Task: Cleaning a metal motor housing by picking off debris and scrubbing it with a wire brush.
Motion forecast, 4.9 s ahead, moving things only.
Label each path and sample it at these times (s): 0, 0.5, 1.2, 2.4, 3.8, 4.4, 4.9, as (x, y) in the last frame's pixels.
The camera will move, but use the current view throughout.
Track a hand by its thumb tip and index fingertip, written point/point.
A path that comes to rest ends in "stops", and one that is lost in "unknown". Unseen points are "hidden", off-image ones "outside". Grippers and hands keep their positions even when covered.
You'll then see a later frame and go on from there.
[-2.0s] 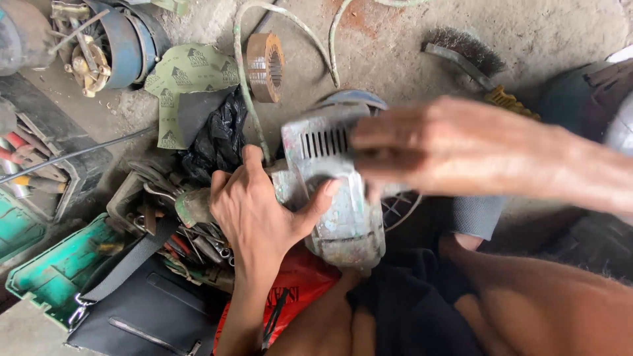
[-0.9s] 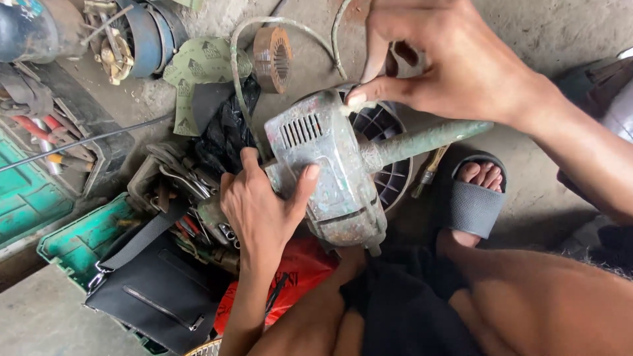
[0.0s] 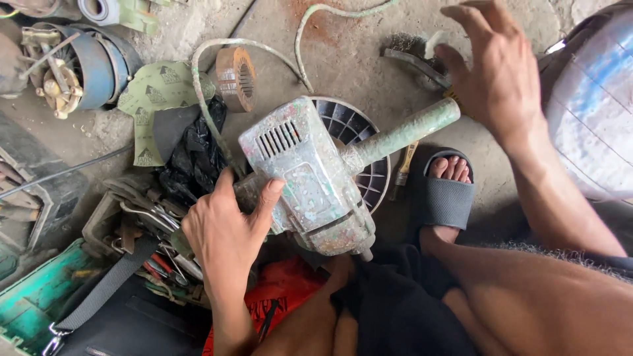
paint-spattered metal drill motor housing with green handles: (309, 180) (308, 178) (326, 178) (321, 178) (318, 173) (318, 173) (307, 166)
wire brush with yellow handle: (427, 69) (427, 69) (436, 61) (412, 152) (423, 167) (366, 123) (419, 187)
pale green scrap of debris: (432, 44) (445, 3) stops
left hand: (281, 181)/(236, 191) (281, 181)/(238, 196) (330, 254)/(268, 219) (334, 227)/(274, 122) (329, 208)/(257, 125) (327, 207)/(257, 127) (322, 202)/(251, 121)
right hand: (446, 46)/(449, 6) (459, 106)/(465, 89) (473, 119)/(465, 114) (439, 253)/(424, 212) (473, 219)/(469, 193) (417, 173)/(419, 171) (480, 231)/(470, 203)

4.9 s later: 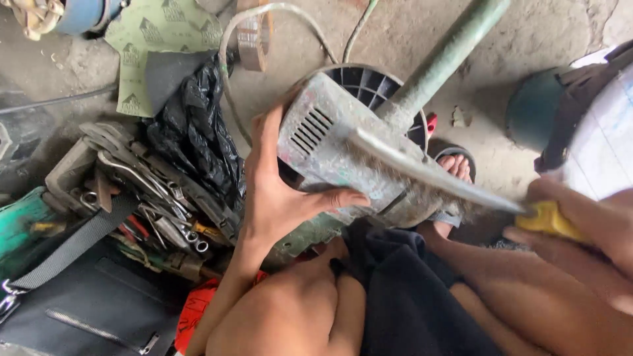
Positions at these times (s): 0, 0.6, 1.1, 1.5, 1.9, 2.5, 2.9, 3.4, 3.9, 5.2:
paint-spattered metal drill motor housing with green handles: (354, 156) (365, 167) (368, 159) (365, 164) (372, 163) (371, 163) (374, 158) (372, 158) (374, 161) (372, 167)
wire brush with yellow handle: (465, 190) (497, 181) (483, 161) (545, 61) (519, 192) (498, 165) (470, 137) (491, 156) (511, 162) (381, 91)
left hand: (364, 199)/(294, 96) (373, 216)/(301, 102) (376, 211)/(307, 96) (373, 212)/(300, 103) (380, 214)/(307, 99) (385, 209)/(309, 98) (384, 206)/(309, 99) (381, 203)/(304, 98) (382, 204)/(309, 106) (379, 196)/(303, 114)
right hand: (526, 243)/(519, 213) (544, 229)/(548, 191) (512, 223)/(512, 191) (569, 160)/(564, 131) (570, 246)/(566, 211) (533, 220)/(539, 182) (517, 195)/(523, 196) (538, 206)/(535, 191) (560, 208)/(561, 190) (435, 148)/(454, 149)

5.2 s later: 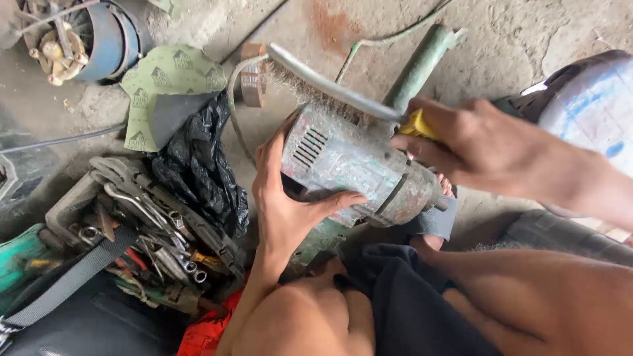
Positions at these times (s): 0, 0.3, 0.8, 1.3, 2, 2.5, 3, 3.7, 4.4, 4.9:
wire brush with yellow handle: (361, 103) (458, 157) (447, 138) (446, 138) (352, 81) (347, 97) (334, 94) (381, 111) (473, 171) (467, 146)
right hand: (410, 150)/(426, 152) (501, 200)/(509, 194) (485, 179)/(486, 171) (499, 172)/(510, 159) (398, 126)/(426, 137) (403, 152)/(423, 163) (392, 150)/(410, 156) (435, 164)/(457, 171) (517, 219)/(520, 213) (502, 188)/(516, 186)

